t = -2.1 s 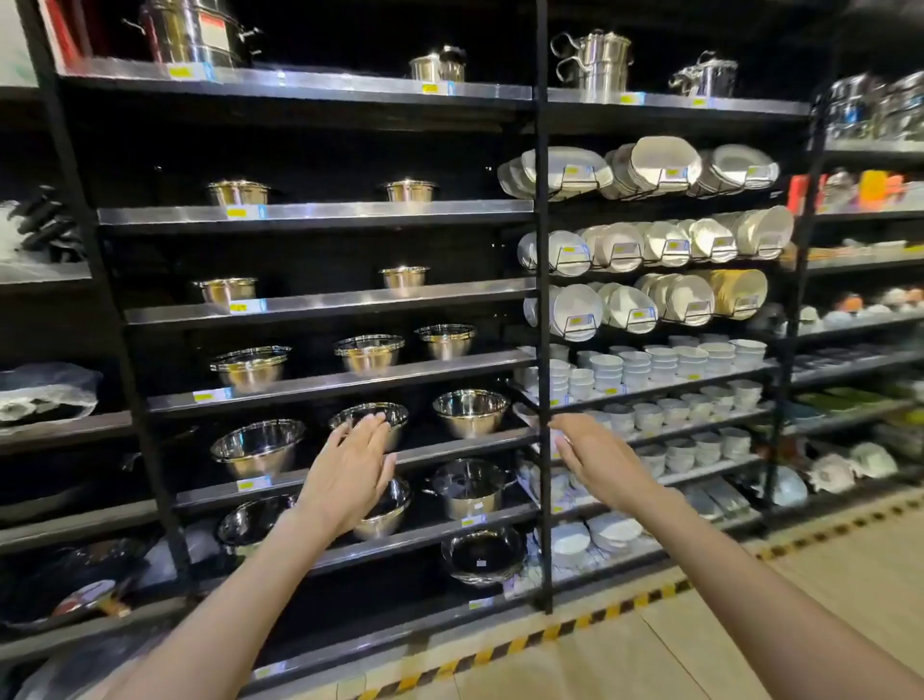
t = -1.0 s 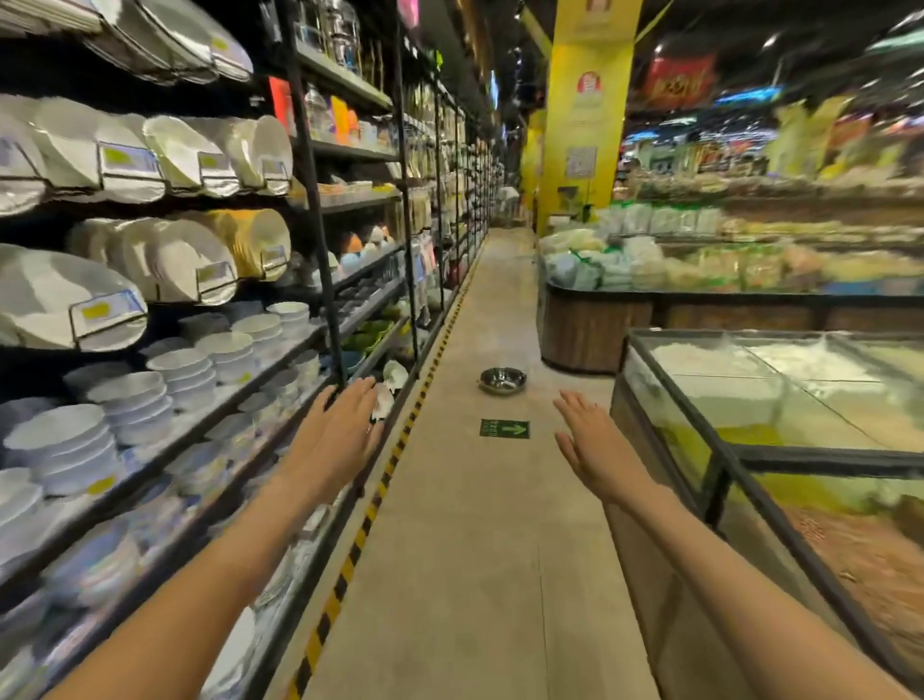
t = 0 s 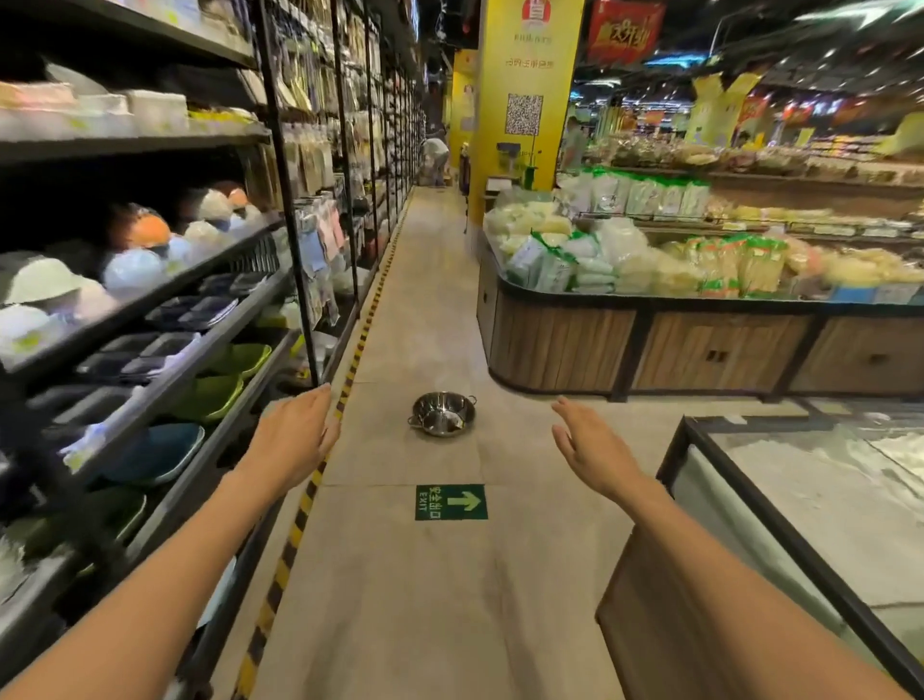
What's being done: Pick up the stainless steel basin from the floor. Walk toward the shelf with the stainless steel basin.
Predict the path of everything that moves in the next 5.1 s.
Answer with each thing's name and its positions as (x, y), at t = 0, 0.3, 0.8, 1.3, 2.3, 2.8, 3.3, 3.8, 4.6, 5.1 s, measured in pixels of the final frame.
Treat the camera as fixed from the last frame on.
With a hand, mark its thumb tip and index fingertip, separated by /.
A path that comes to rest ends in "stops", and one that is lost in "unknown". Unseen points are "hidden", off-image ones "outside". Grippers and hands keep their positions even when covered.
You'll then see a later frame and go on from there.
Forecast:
divided stainless steel basin with two handles: (443, 414) (443, 414) (443, 414) (443, 414) (441, 418) (438, 398) (426, 317) (395, 274) (322, 381) (385, 606)
left hand: (340, 422)/(333, 396) (378, 318)/(375, 310) (400, 286)/(396, 280) (402, 318)/(398, 314) (414, 416)/(413, 409) (421, 394)/(415, 387) (396, 320)/(390, 309) (370, 274)/(350, 269) (347, 413)/(316, 401) (504, 602)/(519, 685)
right hand: (553, 426)/(554, 402) (508, 332)/(509, 322) (497, 298)/(498, 297) (477, 329)/(479, 330) (467, 416)/(472, 411) (463, 397)/(467, 388) (456, 315)/(460, 301) (424, 265)/(421, 257) (319, 355)/(278, 349) (286, 556)/(201, 607)

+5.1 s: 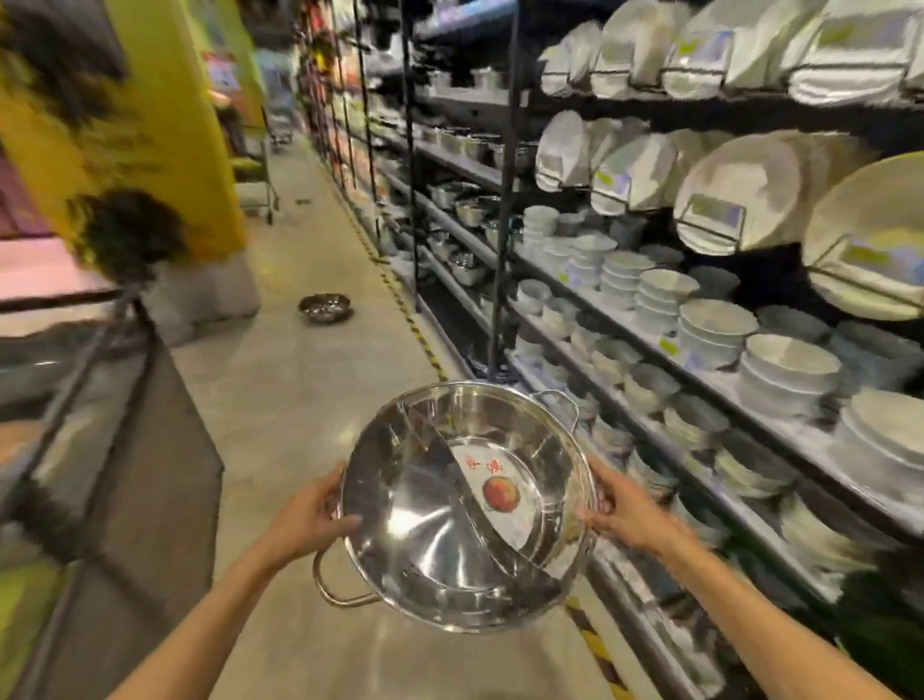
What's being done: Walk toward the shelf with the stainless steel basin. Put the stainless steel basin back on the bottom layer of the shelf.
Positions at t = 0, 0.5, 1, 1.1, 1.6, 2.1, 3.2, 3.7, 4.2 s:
divided stainless steel basin with two handles: (468, 507) (397, 360) (353, 292) (345, 278) (340, 238) (364, 209) (398, 221) hidden hidden
left hand: (369, 524)/(358, 476) (329, 369)/(310, 353) (310, 303)/(301, 286) (301, 289)/(297, 274) (304, 250)/(305, 238) (339, 217)/(342, 200) (389, 222)/(405, 215) unknown
right hand: (572, 519)/(580, 456) (467, 362)/(466, 332) (410, 305)/(409, 284) (399, 292)/(397, 271) (386, 256)/(386, 234) (401, 232)/(409, 216) (407, 240)/(429, 238) unknown

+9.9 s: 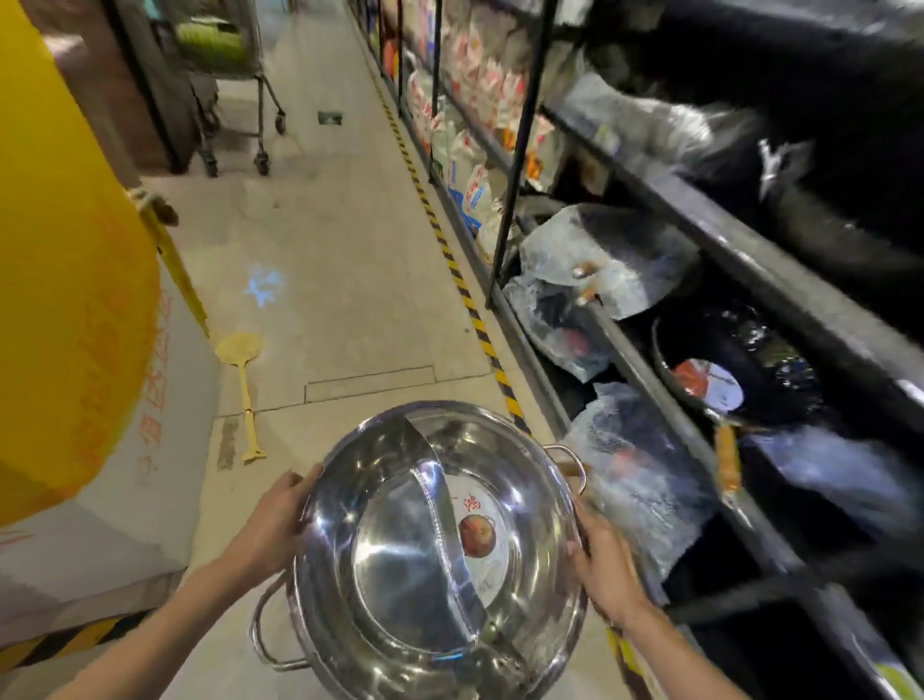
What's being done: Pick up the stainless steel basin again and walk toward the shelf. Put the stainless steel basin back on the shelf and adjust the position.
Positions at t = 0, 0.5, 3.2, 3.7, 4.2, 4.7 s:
divided stainless steel basin with two handles: (437, 559) outside outside outside outside outside
left hand: (333, 523)/(334, 466) (707, 554)/(747, 498) (782, 634)/(788, 629) (785, 614)/(790, 602) (799, 639)/(799, 612) (752, 678)/(746, 637)
right hand: (573, 540)/(561, 487) outside outside outside outside outside

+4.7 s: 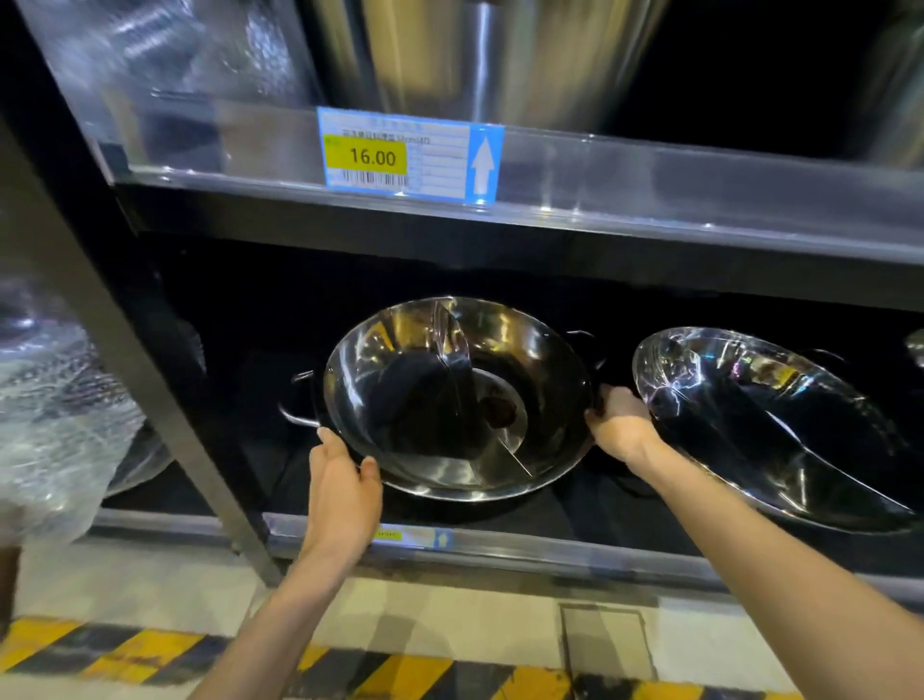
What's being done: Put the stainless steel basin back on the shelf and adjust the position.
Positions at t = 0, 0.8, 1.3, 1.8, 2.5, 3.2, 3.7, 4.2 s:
divided stainless steel basin with two handles: (459, 398) (443, 388) stops
left hand: (368, 458)/(322, 422) (322, 415)/(296, 378) (319, 410)/(292, 381) (727, 483)/(660, 437) (758, 487)/(689, 439) (697, 450)/(652, 394) (698, 456)/(659, 393) (699, 457)/(680, 411)
right hand: (593, 412)/(596, 405) (547, 439)/(556, 400) (578, 425)/(589, 399) outside (920, 496)/outside (896, 479)/(908, 448) (900, 484)/(895, 444) (898, 480)/(906, 446)

